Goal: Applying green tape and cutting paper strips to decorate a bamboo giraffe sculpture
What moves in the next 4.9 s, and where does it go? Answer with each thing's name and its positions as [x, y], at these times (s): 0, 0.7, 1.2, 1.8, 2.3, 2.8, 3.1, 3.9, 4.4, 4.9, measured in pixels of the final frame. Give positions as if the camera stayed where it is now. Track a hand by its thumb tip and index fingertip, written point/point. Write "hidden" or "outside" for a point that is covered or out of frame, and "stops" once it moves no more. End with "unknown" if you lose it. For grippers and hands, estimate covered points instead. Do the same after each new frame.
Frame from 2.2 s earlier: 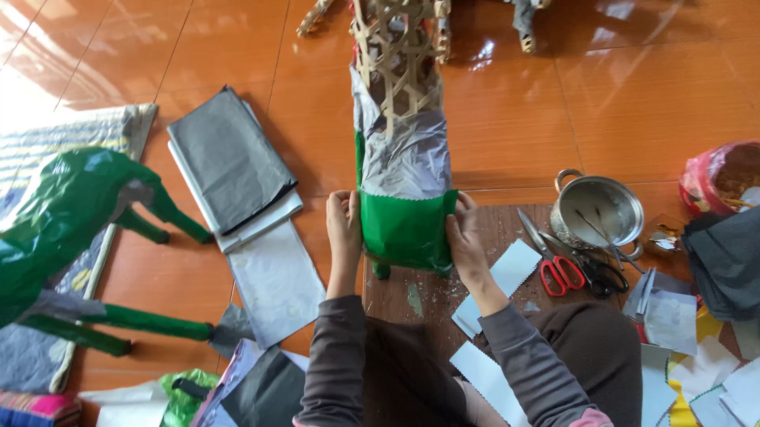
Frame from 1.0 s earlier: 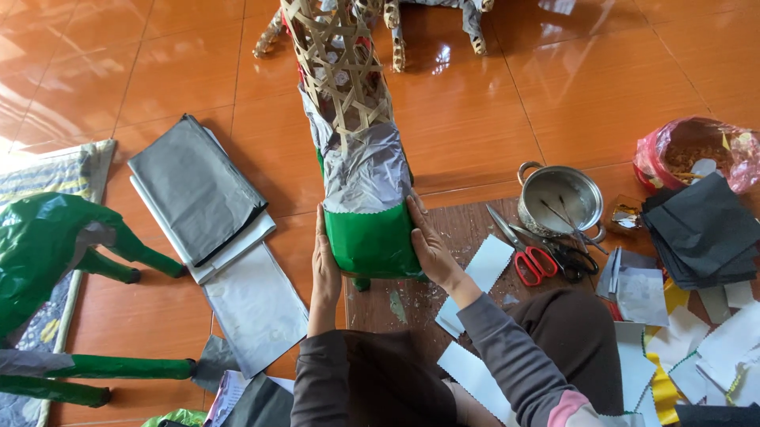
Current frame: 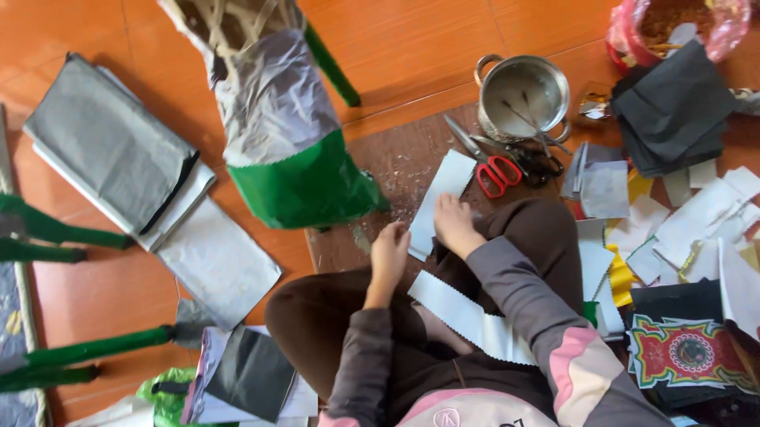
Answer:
thin wooden glue stick: [537, 128] [546, 101] [537, 108] [497, 124] [415, 159] [400, 175] [401, 160] [511, 108] [482, 128] [400, 165]
green paper strip with white back: [441, 202] [438, 200] [437, 200] [413, 188] stops
left hand: [410, 233]/[404, 225] [416, 234]/[412, 223] [410, 229]/[407, 216] [402, 220]/[399, 221] [409, 212]/[406, 216] [414, 220]/[413, 218] [413, 220]/[409, 219] [416, 219]/[413, 216] stops
right hand: [440, 216]/[439, 204] [543, 122]/[548, 117] [522, 140]/[527, 139] [505, 156]/[498, 151] [455, 184]/[442, 174] [449, 209]/[435, 192] [449, 188]/[434, 175] [539, 137]/[529, 135] [500, 158]/[495, 152] [431, 187]/[425, 180]

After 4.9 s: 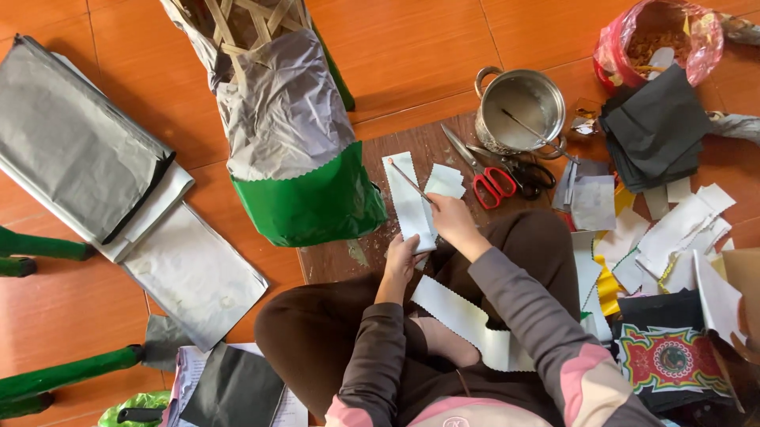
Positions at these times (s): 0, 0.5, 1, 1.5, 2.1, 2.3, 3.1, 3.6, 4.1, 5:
thin wooden glue stick: [412, 184] [424, 182] [424, 182] [427, 188] [437, 220] [478, 151] [460, 160] [442, 240] [456, 271] [519, 137]
right hand: [433, 203]/[425, 195] [441, 202]/[434, 193] [453, 202]/[441, 192] [460, 207]/[445, 200] [468, 235]/[461, 233] [506, 188]/[498, 180] [494, 188]/[481, 179] [472, 255]/[460, 247] [492, 300]/[484, 292] [438, 271]/[416, 253]

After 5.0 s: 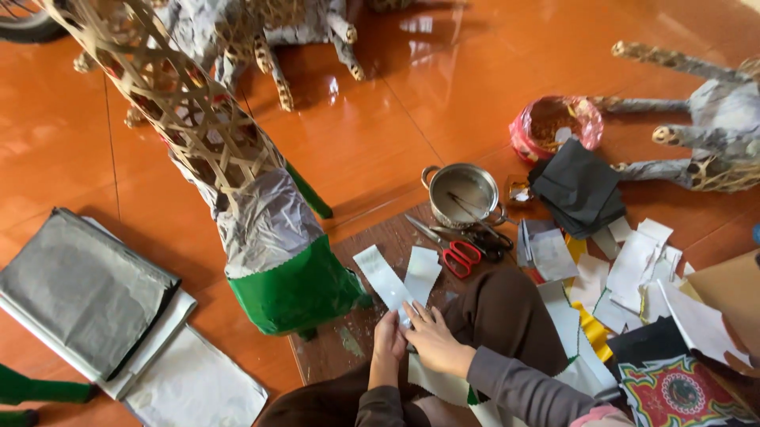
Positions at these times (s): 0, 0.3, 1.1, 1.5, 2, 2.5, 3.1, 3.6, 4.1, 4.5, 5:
green paper strip with white back: [385, 282] [384, 282] [388, 335] [355, 343] [260, 266] [276, 264] [283, 262] [282, 263] [276, 265] [275, 270] [280, 271]
left hand: [397, 309]/[403, 301] [396, 308]/[400, 302] [381, 343]/[356, 325] [319, 394]/[310, 392] [142, 292]/[173, 304] [175, 283]/[199, 294] [219, 269]/[230, 284] [227, 269]/[239, 272] [210, 301]/[198, 277] [225, 311]/[223, 279] [226, 310]/[225, 279]
right hand: [425, 340]/[402, 327] [415, 320]/[415, 320] [399, 331]/[401, 333] [406, 294]/[399, 295] [337, 231]/[343, 263] [350, 235]/[352, 266] [332, 247]/[337, 267] [312, 247]/[308, 231] [338, 255]/[336, 220] [327, 262]/[316, 232] [333, 264]/[318, 237]

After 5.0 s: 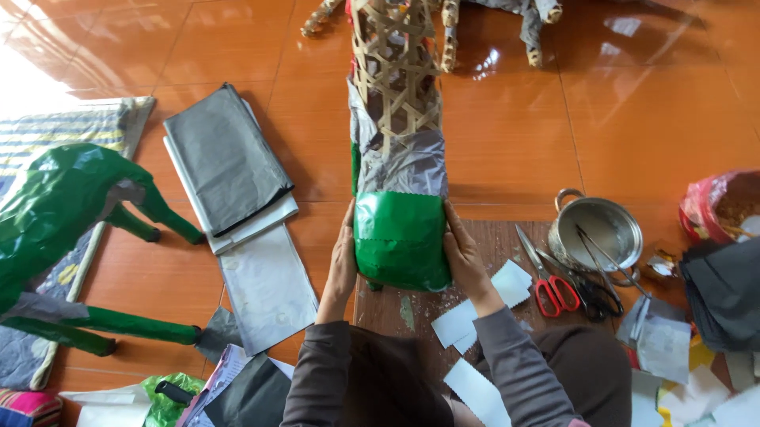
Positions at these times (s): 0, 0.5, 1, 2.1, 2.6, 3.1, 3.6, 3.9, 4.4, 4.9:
thin wooden glue stick: [591, 254] [591, 254] [591, 254] [563, 245] [475, 265] [481, 247] [479, 268] [486, 270] [582, 230] [602, 250]
green paper strip with white back: [477, 306] [477, 306] [483, 294] [467, 274] [464, 280] stops
left hand: [346, 227]/[354, 200] [322, 260]/[334, 268] [447, 326]/[437, 310] [458, 299]/[458, 296] [462, 312]/[457, 306] [461, 311]/[455, 304] [463, 318]/[461, 311] [461, 319]/[459, 312] [460, 311]/[458, 311] [457, 308]/[455, 310]
right hand: [446, 233]/[445, 202] [474, 260]/[470, 246] [477, 325]/[474, 290] [563, 273]/[554, 269] [499, 296]/[492, 279] [504, 283]/[498, 266] [505, 295]/[492, 279] [513, 299]/[498, 284] [601, 269]/[597, 262] [597, 280]/[594, 282]

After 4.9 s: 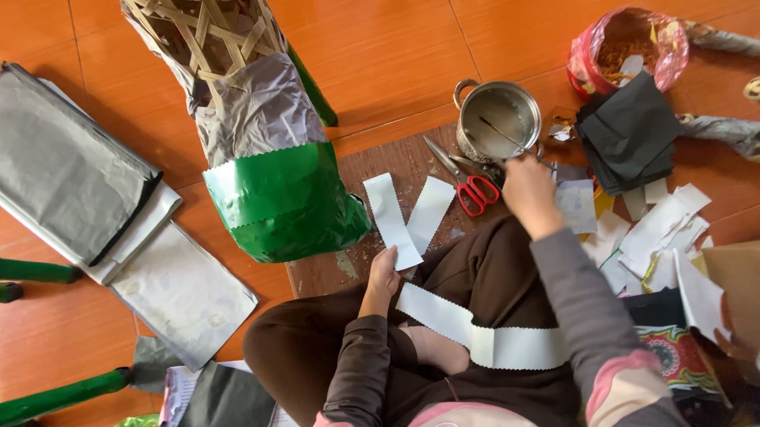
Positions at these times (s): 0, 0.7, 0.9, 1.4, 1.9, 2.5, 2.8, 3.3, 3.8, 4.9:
thin wooden glue stick: [511, 142] [417, 211] [422, 224] [484, 254] [473, 251] [515, 157] [500, 147] stops
green paper strip with white back: [392, 221] [392, 223] [393, 217] [412, 210] [406, 198] [408, 213] [418, 230] [389, 296] [306, 225] [271, 154]
left hand: [395, 243]/[395, 245] [401, 250]/[400, 246] [401, 243]/[400, 235] [399, 211]/[403, 204] [399, 209]/[400, 195] [401, 224]/[401, 212] [401, 238]/[407, 223] [385, 302]/[377, 291] [185, 295]/[188, 292] [173, 211]/[186, 179]
right hand: [512, 175]/[511, 176] [442, 229]/[434, 220] [453, 249]/[444, 239] [522, 301]/[510, 280] [520, 306]/[505, 280] [540, 191]/[528, 184] [451, 274]/[438, 271] [430, 312]/[426, 325] [408, 166]/[410, 184] [356, 139]/[341, 129]

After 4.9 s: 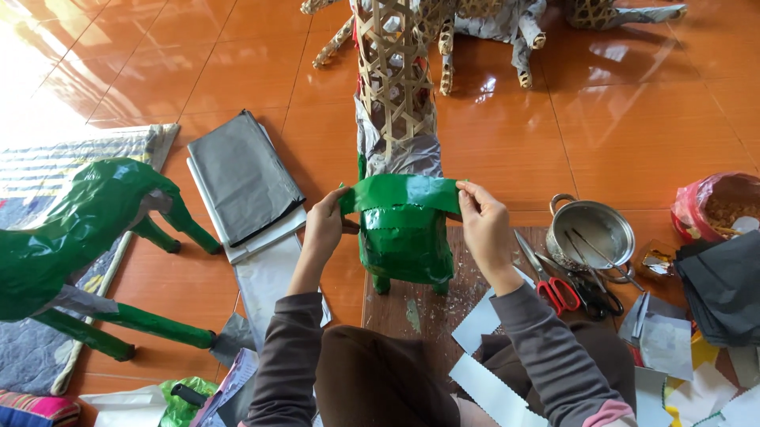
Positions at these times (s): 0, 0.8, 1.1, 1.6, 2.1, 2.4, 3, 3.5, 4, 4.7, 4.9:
thin wooden glue stick: [578, 253] [578, 253] [578, 253] [578, 253] [578, 253] [578, 253] [578, 253] [578, 253] [613, 251] [560, 256] [525, 243]
green paper strip with white back: [484, 317] [484, 317] [484, 317] [484, 317] [484, 317] [484, 317] [484, 317] [484, 317] [495, 300] [468, 285] [466, 281]
left hand: [336, 204]/[348, 190] [360, 213]/[368, 195] [359, 214]/[368, 195] [355, 215]/[351, 197] [360, 186]/[373, 186] [364, 191]/[369, 180] [328, 200]/[338, 189] [473, 333]/[460, 318] [466, 327]/[459, 322] [463, 317]/[457, 312] [462, 312]/[453, 306]
right hand: [465, 192]/[457, 184] [445, 206]/[442, 191] [446, 209]/[442, 191] [443, 214]/[453, 187] [445, 199]/[442, 179] [443, 205]/[445, 179] [445, 215]/[447, 184] [499, 284]/[494, 281] [611, 279]/[615, 281] [564, 280]/[554, 278] [546, 279]/[537, 272]

